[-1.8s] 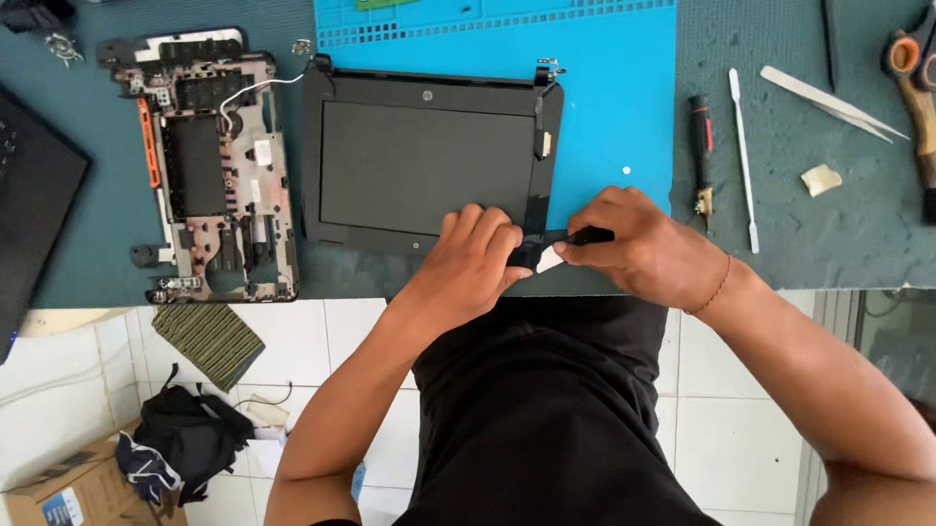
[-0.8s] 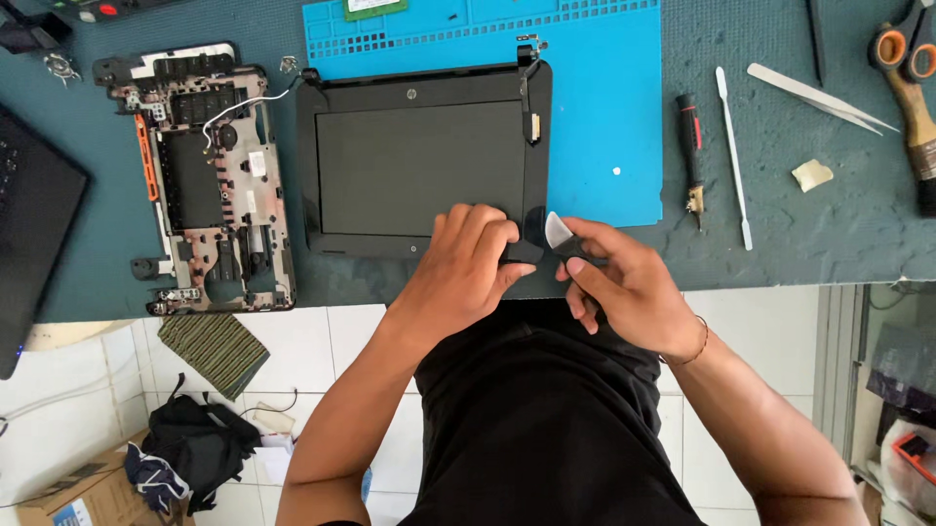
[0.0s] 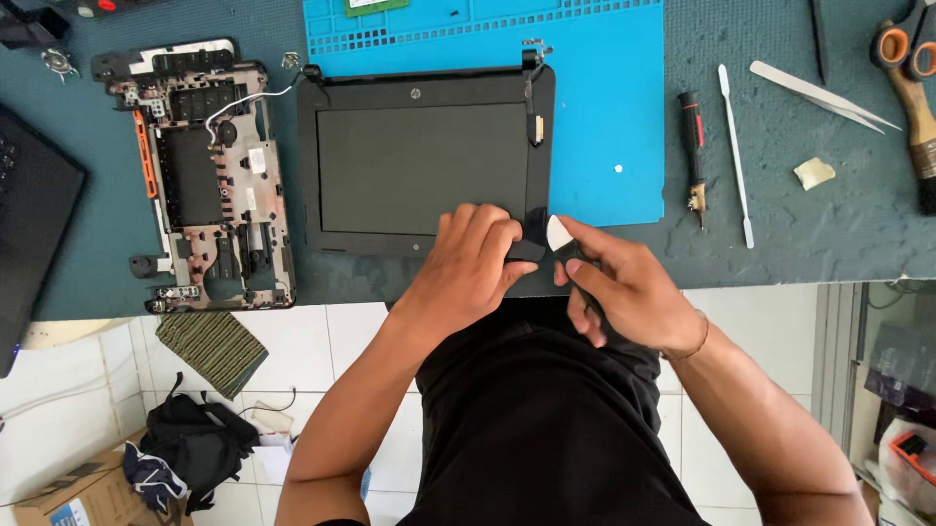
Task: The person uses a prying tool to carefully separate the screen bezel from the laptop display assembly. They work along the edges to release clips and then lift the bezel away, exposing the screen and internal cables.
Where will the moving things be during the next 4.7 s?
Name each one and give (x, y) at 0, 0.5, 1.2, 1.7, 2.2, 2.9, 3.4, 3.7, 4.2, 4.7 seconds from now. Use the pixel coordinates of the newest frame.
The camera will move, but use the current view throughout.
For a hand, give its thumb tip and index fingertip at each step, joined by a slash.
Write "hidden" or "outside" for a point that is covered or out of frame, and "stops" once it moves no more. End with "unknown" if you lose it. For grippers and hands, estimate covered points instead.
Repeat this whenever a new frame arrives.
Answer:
black HP laptop display assembly: (424, 167) (420, 163) (416, 168) (409, 169) (411, 172) (413, 173) (418, 172) (392, 179) (388, 175) (386, 174)
black-handled prying blade: (576, 262) (583, 254) (579, 260) (566, 221) (605, 188) (599, 182) stops
left hand: (532, 265)/(517, 243) (531, 264)/(514, 239) (529, 265)/(512, 242) (529, 256)/(509, 235) (529, 268)/(508, 229) (436, 263)/(428, 237) (443, 258)/(433, 235) (419, 232)/(399, 219) (342, 244)/(337, 201) (317, 259)/(320, 218)
right hand: (578, 266)/(556, 223) (574, 246)/(547, 215) (569, 252)/(542, 224) (559, 225)/(535, 189) (598, 189)/(589, 177) (509, 258)/(509, 243) (519, 244)/(527, 218) (512, 233)/(509, 195) (529, 203)/(522, 171) (533, 210)/(523, 177)

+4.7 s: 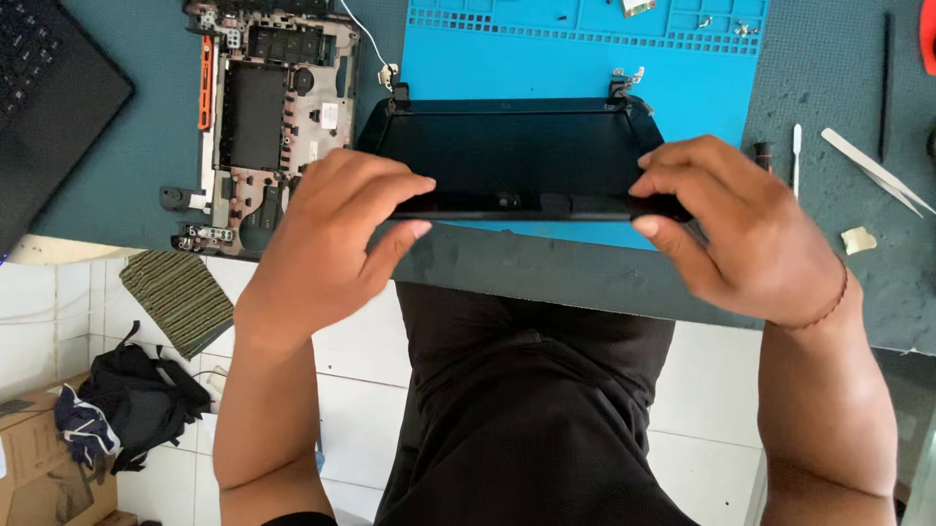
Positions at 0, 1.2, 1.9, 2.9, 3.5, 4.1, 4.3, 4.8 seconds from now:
black HP laptop display assembly: (510, 155) (507, 164) (507, 162) (503, 156) (531, 179) (523, 179) stops
left hand: (423, 224)/(429, 184) (435, 236)/(450, 210) (406, 217)/(423, 188) (415, 222)/(431, 209) (476, 273)/(470, 257) (503, 268)/(496, 252) (503, 275)/(501, 248) (423, 199)/(394, 176)
right hand: (644, 219)/(638, 186) (638, 244)/(637, 209) (658, 234)/(654, 192) (665, 230)/(659, 185) (554, 267)/(563, 243) (545, 272)/(535, 245) (545, 270)/(537, 242) (631, 171)/(660, 164)

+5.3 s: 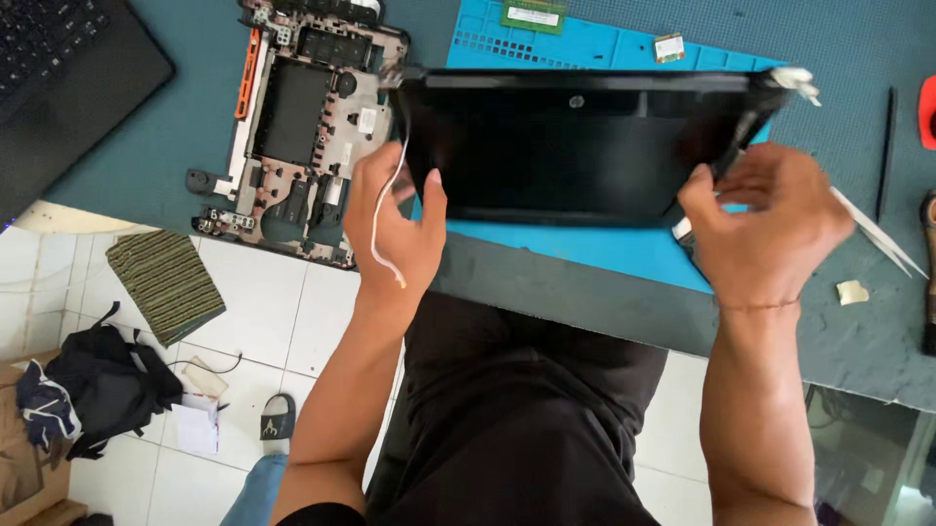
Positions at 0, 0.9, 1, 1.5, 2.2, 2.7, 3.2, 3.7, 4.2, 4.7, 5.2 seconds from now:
black HP laptop display assembly: (567, 150) (607, 215) (611, 218) (605, 201) (643, 204) (623, 179) (546, 159) (544, 192) (539, 190) stops
left hand: (430, 175)/(403, 146) (461, 236)/(421, 248) (468, 246)/(421, 255) (446, 224)/(417, 230) (474, 253)/(443, 236) (462, 223)/(430, 220) (428, 146)/(408, 108) (435, 172)/(430, 161) (620, 146)/(638, 139) (639, 150)/(631, 162) (622, 147)/(619, 163)
right hand: (704, 172)/(738, 168) (718, 186)/(746, 191) (726, 189)/(744, 190) (712, 185)/(756, 182) (720, 165)/(748, 158) (721, 177)/(727, 186) (643, 218)/(668, 210) (623, 240)/(655, 242) (626, 247)/(658, 251) (626, 249)/(659, 265) (617, 255)/(651, 276)

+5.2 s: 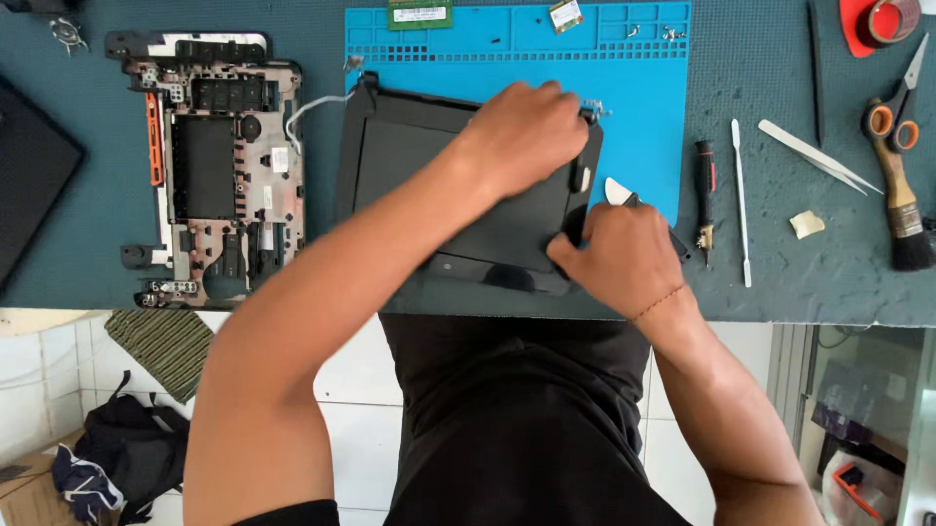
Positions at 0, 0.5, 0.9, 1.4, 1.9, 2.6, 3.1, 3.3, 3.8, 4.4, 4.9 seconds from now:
black HP laptop display assembly: (465, 187) (455, 187) (456, 192) (457, 190) (458, 191) (472, 187) (495, 174) (507, 170) (514, 163) stops
black-handled prying blade: (643, 216) (643, 216) (643, 216) (643, 216) (643, 216) (642, 210) (638, 306) (647, 322) (649, 317) (646, 314) (644, 308)
left hand: (543, 127)/(543, 144) (566, 291)/(520, 275) (532, 307)/(510, 295) (510, 332)/(512, 290) (509, 325)/(500, 293) (544, 305)/(525, 280) (603, 296)/(566, 258) (608, 281)/(585, 247) (610, 275)/(585, 246) (612, 277)/(588, 247) (602, 282)/(586, 248)
right hand: (562, 239)/(600, 252) (571, 204)/(560, 217) (568, 239)/(559, 241) (550, 270)/(550, 260) (539, 291)/(534, 275) (632, 226)/(646, 201) (635, 304)/(631, 251) (640, 311)/(625, 270) (636, 301)/(626, 250) (634, 300)/(623, 250) (630, 304)/(623, 257)

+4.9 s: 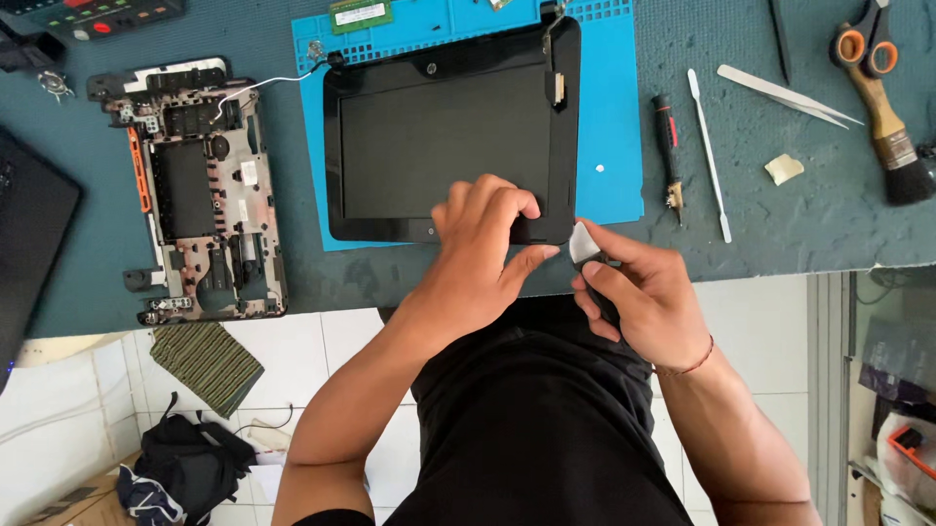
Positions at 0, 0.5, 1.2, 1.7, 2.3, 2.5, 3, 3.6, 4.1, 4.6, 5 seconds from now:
black HP laptop display assembly: (446, 145) (434, 159) (430, 159) (424, 171) (422, 166) (421, 165) (421, 173) (421, 178) stops
black-handled prying blade: (595, 272) (587, 265) (595, 252) (571, 277) (570, 261) (566, 258) (577, 268) (574, 276) (572, 281) (573, 280) (562, 266)
left hand: (554, 251)/(532, 219) (539, 254)/(527, 226) (535, 254)/(528, 215) (522, 273)/(518, 232) (522, 262)/(521, 222) (523, 261)/(520, 219) (522, 272)/(516, 231) (540, 286)/(514, 227) (530, 280)/(513, 229) (535, 290)/(514, 228) (537, 282)/(516, 222)
right hand: (590, 271)/(575, 224) (579, 264)/(560, 227) (580, 243)/(547, 229) (562, 264)/(538, 263) (559, 245)/(546, 264) (558, 242)/(552, 264) (562, 241)/(545, 256) (556, 244)/(536, 240) (549, 249)/(528, 241) (547, 246)/(527, 246) (555, 247)/(535, 252)

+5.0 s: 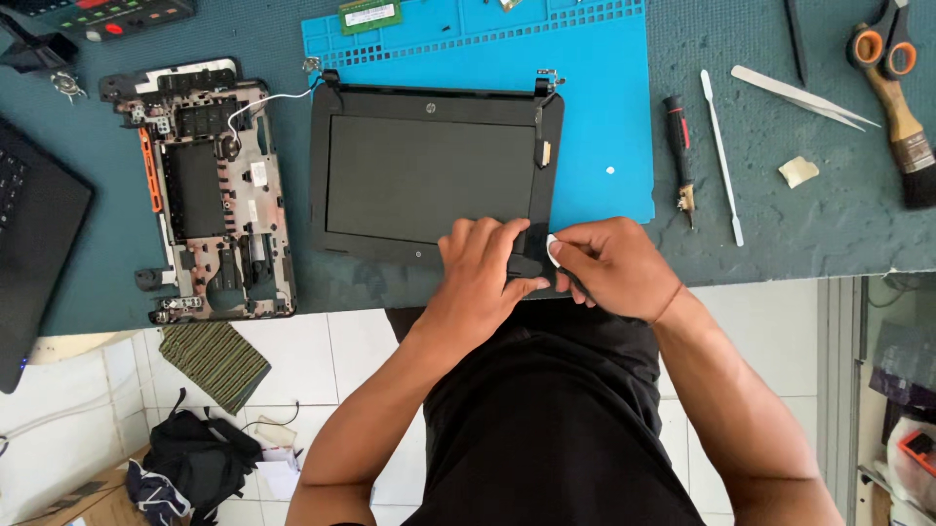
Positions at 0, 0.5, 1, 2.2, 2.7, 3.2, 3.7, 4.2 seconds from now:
black-handled prying blade: (573, 269) (578, 261) (571, 249) (570, 247) (603, 180) hidden hidden hidden
left hand: (546, 284)/(526, 223) (547, 278)/(523, 220) (548, 270)/(525, 221) (546, 266)/(505, 269) (545, 259)/(509, 241) (513, 273)/(475, 244) (507, 269)/(473, 247) (503, 276)/(473, 248)
right hand: (566, 249)/(545, 254) (565, 253)/(551, 243) (554, 253)/(555, 243) (556, 251)/(551, 246) (587, 186)/(583, 178) (526, 221)/(530, 226) (526, 232)/(512, 236) (528, 234)/(509, 235)

